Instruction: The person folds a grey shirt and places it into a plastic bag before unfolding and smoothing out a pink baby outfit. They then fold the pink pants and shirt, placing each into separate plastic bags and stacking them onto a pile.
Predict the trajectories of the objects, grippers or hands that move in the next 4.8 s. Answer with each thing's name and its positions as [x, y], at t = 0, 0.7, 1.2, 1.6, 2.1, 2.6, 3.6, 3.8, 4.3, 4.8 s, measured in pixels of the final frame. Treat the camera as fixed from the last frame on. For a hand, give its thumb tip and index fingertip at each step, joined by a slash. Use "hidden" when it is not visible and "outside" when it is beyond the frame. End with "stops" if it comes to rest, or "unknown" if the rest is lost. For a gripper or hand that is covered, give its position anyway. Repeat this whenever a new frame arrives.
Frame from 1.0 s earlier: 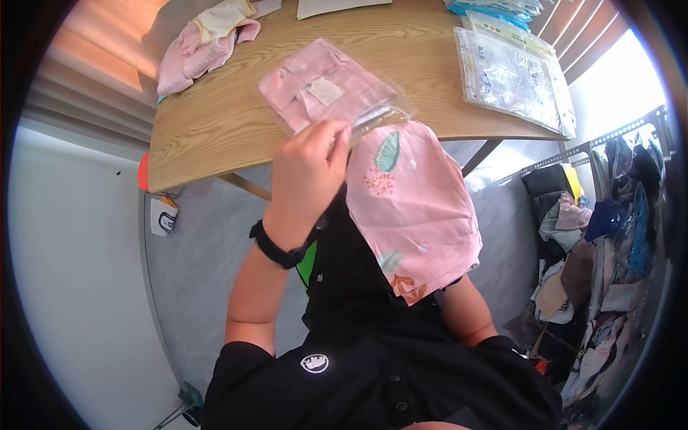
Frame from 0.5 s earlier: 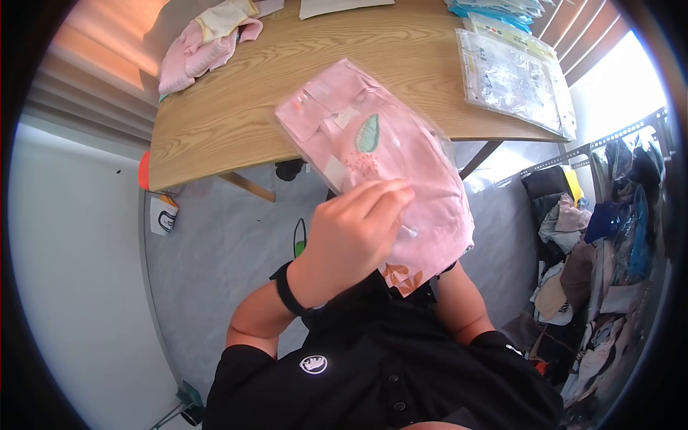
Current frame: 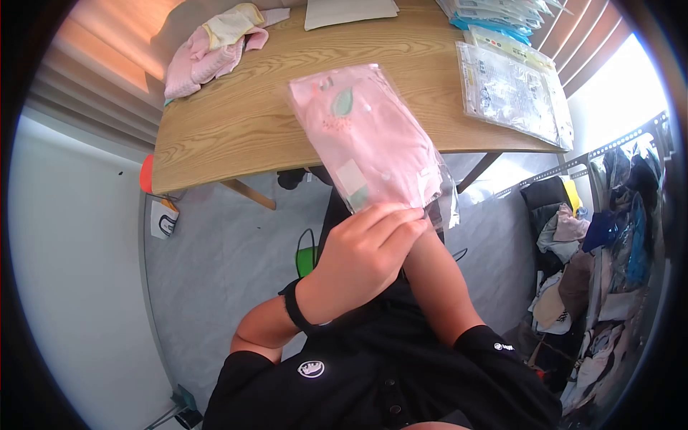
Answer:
clear plastic bag with pink pants: [371, 145] [374, 125] [375, 133] [373, 125] [377, 134] [374, 125] [372, 124] [371, 123] [361, 141] [368, 172]
folded pink floral shirt: [374, 145] [375, 106] [375, 111] [374, 105] [375, 110] [370, 109] [365, 103] [364, 107] [356, 130] [354, 174]
left hand: [409, 233]/[418, 222] [369, 203]/[368, 194] [336, 182]/[341, 184] [319, 173]/[317, 162] [337, 176]/[345, 164] [350, 180]/[354, 170] [365, 190]/[362, 172] [363, 189]/[359, 171] [342, 177]/[332, 141] [152, 110]/[195, 55]
right hand: [402, 135]/[389, 123] [395, 90]/[385, 82] [383, 85]/[374, 78] [392, 92]/[381, 84] [402, 117]/[378, 103] [398, 140]/[379, 136] [380, 124]/[372, 122] [384, 141]/[375, 140] [431, 199]/[443, 160] [436, 151]/[441, 138]

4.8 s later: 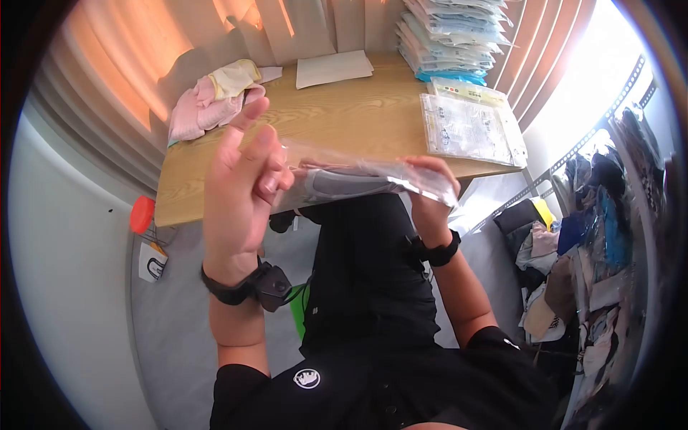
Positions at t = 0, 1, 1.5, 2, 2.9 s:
clear plastic bag with pink pants: [363, 178] [365, 217] [355, 218] [364, 223] [469, 34]
folded pink floral shirt: [355, 181] [366, 226] [359, 235] [364, 233] [476, 37]
left hand: [261, 124]/[265, 101] [340, 233]/[338, 218] [347, 255]/[348, 231] [354, 249]/[349, 232] [345, 153]/[346, 147]
right hand: [403, 171]/[406, 162] [398, 179]/[392, 158] [385, 229]/[378, 225] [388, 248]/[380, 236] [510, 53]/[503, 42]

